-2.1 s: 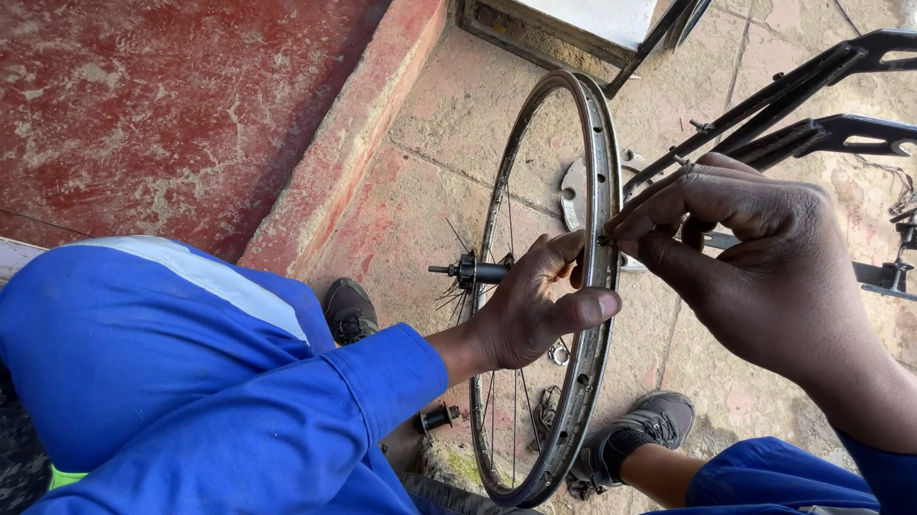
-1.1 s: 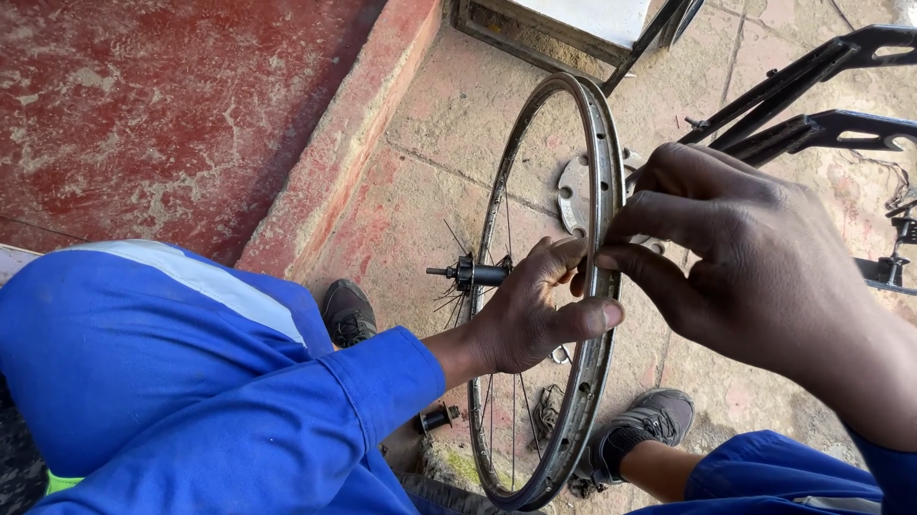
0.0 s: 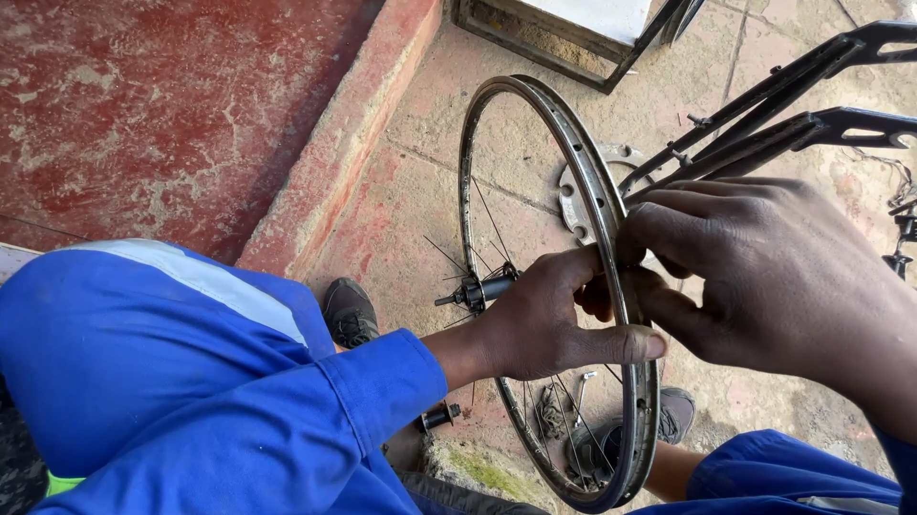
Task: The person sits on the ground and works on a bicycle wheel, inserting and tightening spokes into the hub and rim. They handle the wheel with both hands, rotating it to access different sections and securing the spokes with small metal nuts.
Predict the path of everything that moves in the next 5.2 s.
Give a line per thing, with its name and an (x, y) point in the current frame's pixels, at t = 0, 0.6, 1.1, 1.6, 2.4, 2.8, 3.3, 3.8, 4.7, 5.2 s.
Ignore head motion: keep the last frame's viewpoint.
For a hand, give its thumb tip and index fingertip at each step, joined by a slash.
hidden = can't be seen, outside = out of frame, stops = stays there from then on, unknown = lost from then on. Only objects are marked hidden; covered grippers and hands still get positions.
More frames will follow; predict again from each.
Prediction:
silver bicycle wheel with black hub and spokes: (556, 292) (558, 294) (560, 296) (562, 299) (565, 299) (566, 302) (562, 310) (560, 314) stops
left hand: (658, 345)/(647, 300) (658, 356)/(633, 311) (653, 354)/(634, 315) (651, 352)/(628, 313) (652, 358)/(629, 318) (652, 360)/(635, 320) (627, 311)/(625, 321) (610, 310)/(599, 320) (642, 264)/(651, 323) (647, 271)/(639, 328)
right hand: (625, 281)/(644, 271) (637, 272)/(644, 272) (647, 284)/(647, 283) (631, 278)/(641, 277) (630, 282)/(641, 274) (647, 292)/(635, 292) (612, 281)/(630, 266) (607, 278)/(633, 260) (607, 283)/(640, 277) (609, 288)/(637, 279)

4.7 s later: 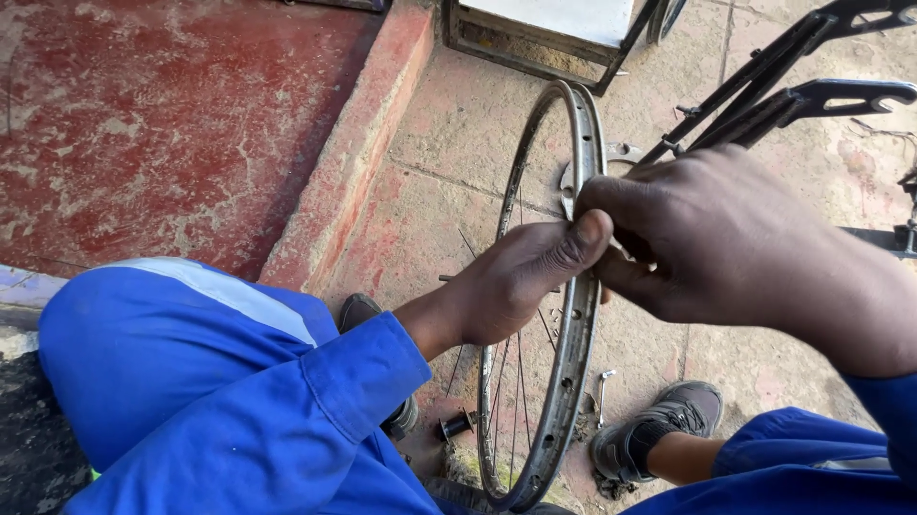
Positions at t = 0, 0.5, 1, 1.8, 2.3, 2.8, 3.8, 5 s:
silver bicycle wheel with black hub and spokes: (542, 293) (543, 291) (546, 284) (542, 281) (464, 234) (452, 215) (468, 211) (473, 195)
left hand: (600, 222)/(630, 288) (607, 229)/(620, 294) (597, 219)/(604, 297) (595, 228)/(560, 286) (481, 150)/(438, 102) (462, 127)/(449, 77) (486, 137)/(472, 111) (478, 139)/(465, 143)
right hand: (587, 255)/(617, 247) (591, 261)/(618, 251) (578, 259)/(620, 237) (580, 252)/(626, 253) (576, 199)/(595, 207) (477, 220)/(483, 226) (481, 229)/(479, 229) (464, 205)/(475, 212)

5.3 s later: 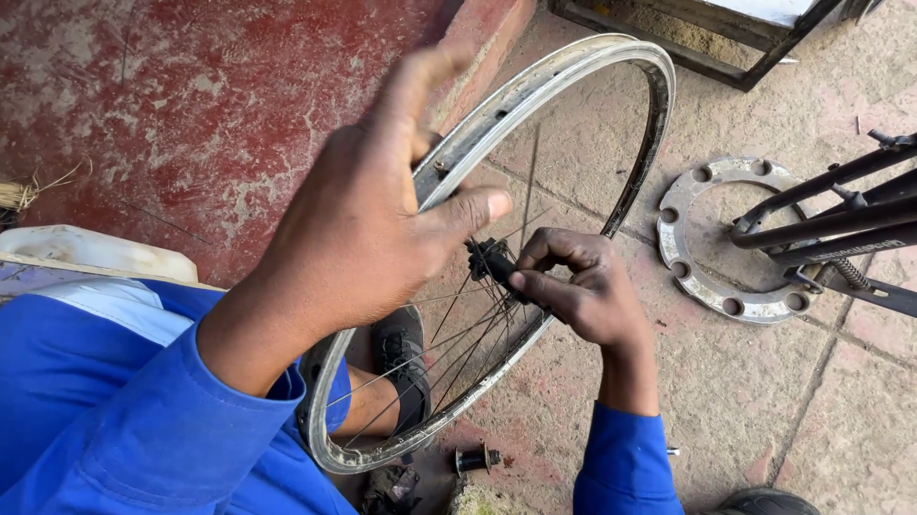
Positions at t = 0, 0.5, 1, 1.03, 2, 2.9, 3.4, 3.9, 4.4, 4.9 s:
silver bicycle wheel with black hub and spokes: (496, 259) (502, 259) (504, 249) (502, 249) (501, 249) (501, 248) (498, 248) (485, 248) (484, 243) (492, 243)
left hand: (507, 208)/(476, 57) (420, 201)/(505, 184) (515, 227)/(494, 215) (512, 226)/(492, 208) (500, 221)/(481, 222) (497, 211)/(487, 217) (492, 202)/(468, 207) (484, 185)/(457, 193) (485, 191)/(464, 199) (466, 149)/(500, 121)
right hand: (509, 278)/(523, 284) (513, 272)/(522, 270) (501, 266)/(511, 273) (501, 269)/(509, 274) (534, 254)/(526, 257) (580, 215)/(569, 194) (503, 241)/(528, 239) (547, 238)/(545, 257) (480, 254)/(498, 253) (527, 218)/(532, 238)

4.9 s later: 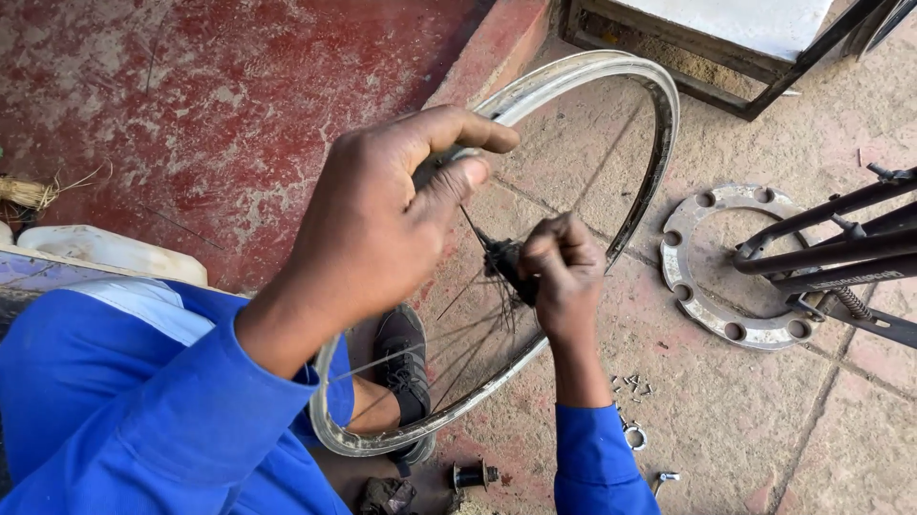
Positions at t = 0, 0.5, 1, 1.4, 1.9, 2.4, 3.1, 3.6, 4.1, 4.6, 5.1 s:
silver bicycle wheel with black hub and spokes: (499, 257) (588, 241) (538, 256) (530, 251) (530, 251) (538, 253) (556, 258) (558, 266) (544, 265) stops
left hand: (479, 169)/(512, 144) (544, 288)/(492, 268) (490, 174)/(508, 217) (472, 170)/(528, 175) (457, 152)/(490, 190) (485, 197)/(533, 199) (509, 223)/(550, 221) (528, 261)/(555, 272) (525, 242)/(540, 272) (524, 243)/(544, 268) (522, 234)/(536, 267)
right hand: (532, 234)/(537, 254) (600, 237)/(605, 259) (570, 238)/(586, 248) (569, 235)/(581, 257) (578, 230)/(603, 254) (576, 244)/(592, 266) (584, 250)/(589, 263) (608, 235)/(601, 283) (608, 232)/(595, 283) stops

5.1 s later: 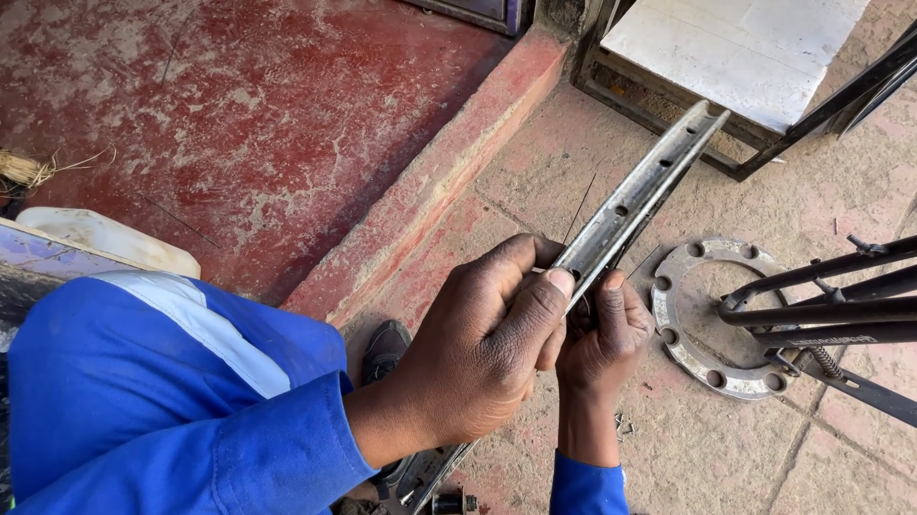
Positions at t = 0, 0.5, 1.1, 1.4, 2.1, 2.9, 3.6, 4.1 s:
silver bicycle wheel with black hub and spokes: (565, 300) (570, 301) (602, 307) (569, 333) (513, 348) (500, 362) stops
left hand: (566, 274)/(572, 305) (569, 286)/(580, 314) (590, 338)/(586, 236) (586, 329)/(609, 302) (568, 282)/(569, 297) (560, 280)/(555, 313) (562, 289)/(547, 339) (565, 291)/(548, 338)
right hand: (617, 276)/(603, 327) (614, 277)/(596, 321) (607, 293)/(595, 316) (575, 300)/(562, 314) (641, 277)/(628, 270) (603, 416)/(629, 415) (620, 416)/(619, 414) (649, 396)/(635, 399)

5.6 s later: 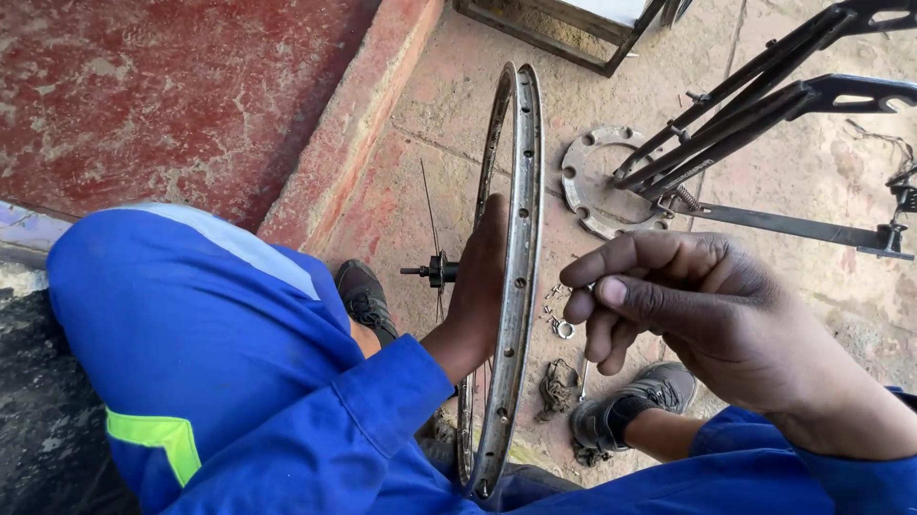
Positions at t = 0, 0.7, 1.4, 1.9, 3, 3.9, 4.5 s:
silver bicycle wheel with black hub and spokes: (499, 279) (492, 269) (489, 268) (489, 272) (495, 271) (483, 267) (482, 267)
small metal spoke nut: (590, 288) (572, 252) (498, 287) (497, 292) hidden hidden hidden
left hand: (506, 219)/(495, 194) (489, 198)/(540, 233) (485, 209)/(490, 197) (481, 206)/(493, 195) (492, 211)/(497, 197) (521, 249)/(503, 248) (512, 243)/(500, 249)
right hand: (603, 289)/(568, 283) (576, 251)/(586, 252) (503, 297)/(513, 290) (499, 299)/(510, 296) (515, 269)/(548, 291) (479, 301)/(553, 301) (475, 298)/(550, 305)

